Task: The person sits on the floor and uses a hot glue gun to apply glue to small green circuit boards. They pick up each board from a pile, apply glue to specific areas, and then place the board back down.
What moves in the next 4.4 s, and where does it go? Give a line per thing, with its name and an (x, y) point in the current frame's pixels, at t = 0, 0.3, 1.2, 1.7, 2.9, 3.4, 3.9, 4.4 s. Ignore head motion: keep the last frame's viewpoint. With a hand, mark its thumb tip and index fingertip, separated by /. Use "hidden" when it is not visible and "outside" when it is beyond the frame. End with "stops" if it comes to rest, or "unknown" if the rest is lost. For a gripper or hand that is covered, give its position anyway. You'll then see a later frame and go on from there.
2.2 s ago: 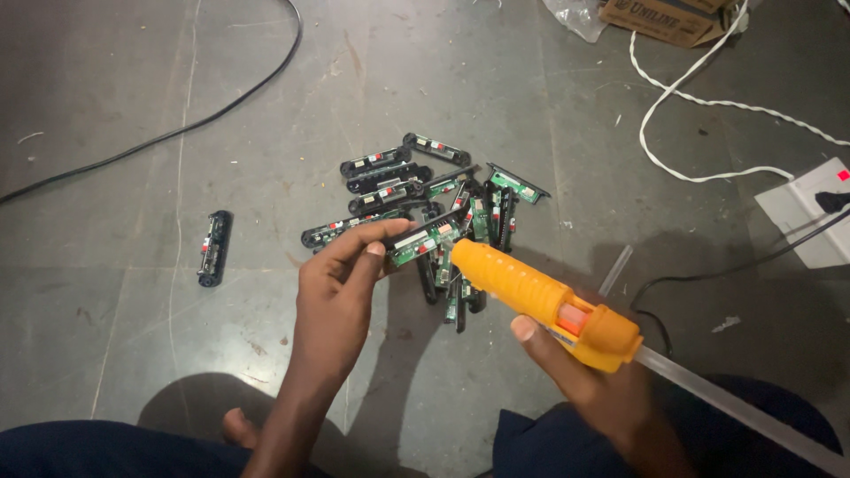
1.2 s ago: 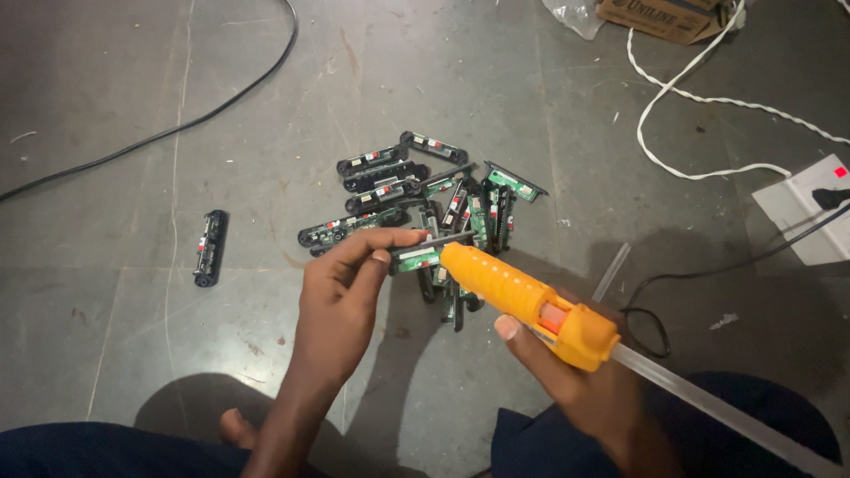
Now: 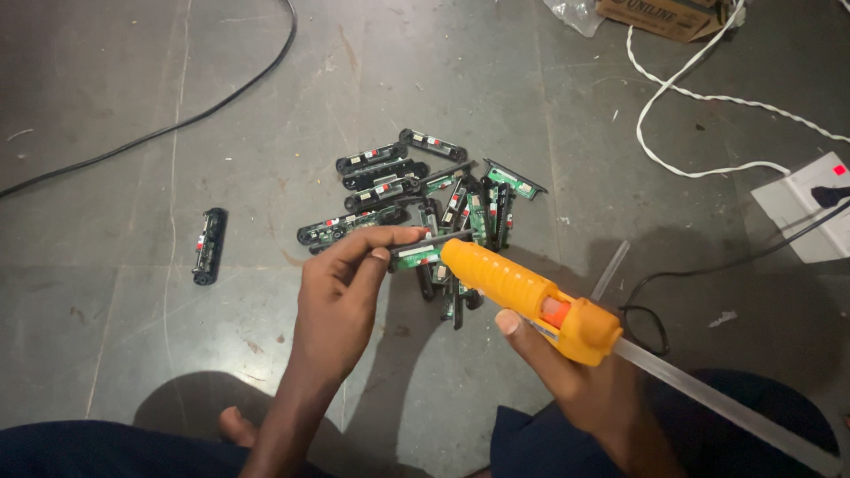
orange hot glue gun: (533, 297) (530, 298) (570, 285) (550, 286) stops
green circuit board in black housing: (428, 251) (427, 249) (405, 238) (413, 243) (424, 246) stops
left hand: (384, 247)/(416, 236) (384, 246)/(414, 234) (356, 241)/(387, 224) (369, 242)/(395, 227) (378, 250)/(405, 229) stops
right hand: (522, 345)/(502, 318) (517, 346)/(502, 319) (552, 311)/(552, 297) (527, 313)/(532, 303) (523, 321)/(535, 309) (528, 337)/(522, 312) (527, 330)/(529, 306) (527, 330)/(532, 307)

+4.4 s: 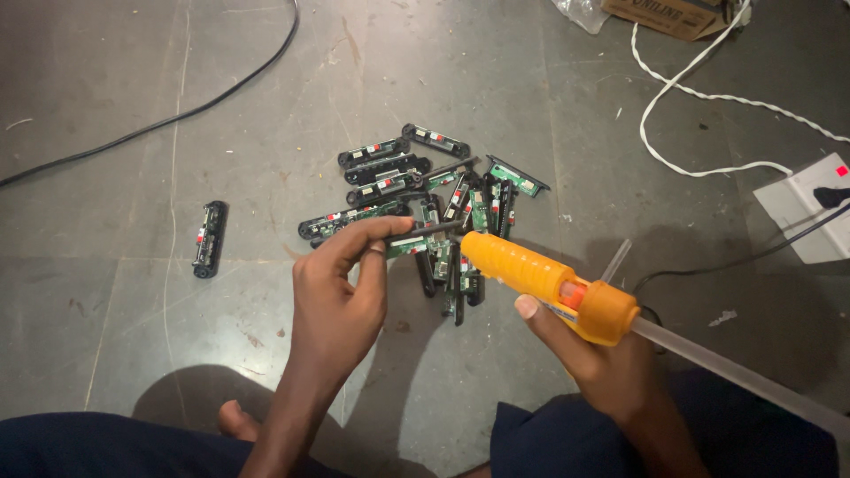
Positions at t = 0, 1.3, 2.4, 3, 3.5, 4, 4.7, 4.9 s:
green circuit board in black housing: (424, 239) (400, 219) (405, 212) (420, 230) stops
left hand: (377, 242)/(401, 221) (356, 244)/(384, 214) (364, 243)/(391, 213) (373, 251)/(410, 226) stops
right hand: (526, 325)/(531, 302) (534, 311)/(544, 299) (522, 313)/(532, 293) (532, 299)/(528, 288) (529, 301)/(529, 286) (530, 309)/(533, 300) (523, 318)/(528, 293) (526, 323)/(522, 295)

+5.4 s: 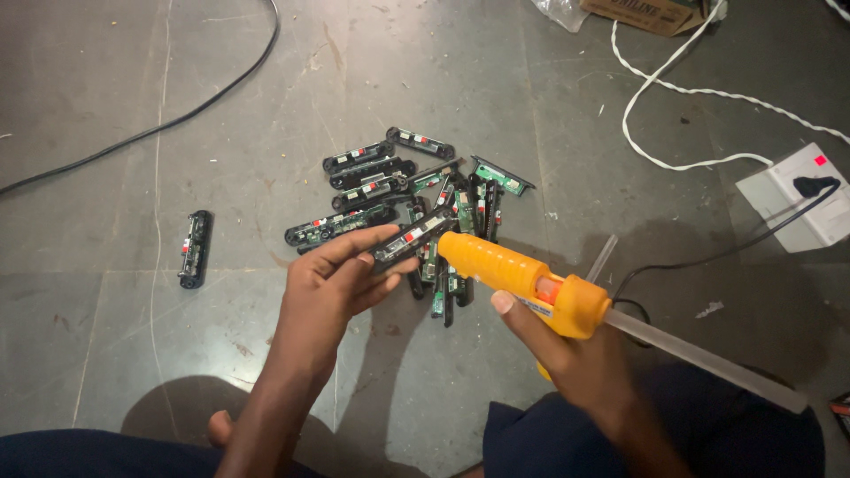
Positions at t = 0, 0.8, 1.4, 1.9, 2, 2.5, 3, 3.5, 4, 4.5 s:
orange hot glue gun: (526, 281) (548, 279) (522, 288) (514, 288) (513, 287) (512, 287) (519, 288) (519, 289) (522, 285) (528, 279)
right hand: (509, 326)/(499, 300) (530, 312)/(528, 302) (502, 319)/(508, 301) (489, 317)/(500, 301) (486, 320)/(494, 299) (492, 329)/(486, 305) (496, 320)/(502, 305) (500, 328)/(495, 307) (499, 317)/(510, 301) (503, 310)/(518, 297)

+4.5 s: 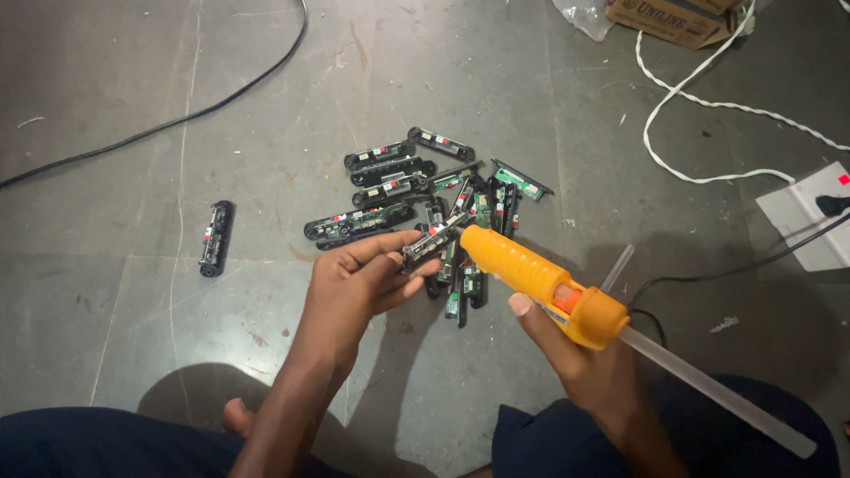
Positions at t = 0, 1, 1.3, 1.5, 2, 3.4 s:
orange hot glue gun: (546, 284) (535, 292) (538, 292) (542, 289) (539, 287) (747, 320)
green circuit board in black housing: (437, 240) (434, 241) (435, 238) (435, 239) (430, 233) (201, 240)
left hand: (396, 253)/(421, 237) (395, 253)/(418, 236) (397, 255)/(419, 237) (398, 256)/(420, 238) (391, 255)/(412, 235) (195, 282)/(186, 262)
right hand: (520, 314)/(534, 302) (520, 333)/(506, 308) (513, 334)/(510, 306) (520, 333)/(514, 309) (517, 316)/(531, 310) (795, 289)/(764, 258)

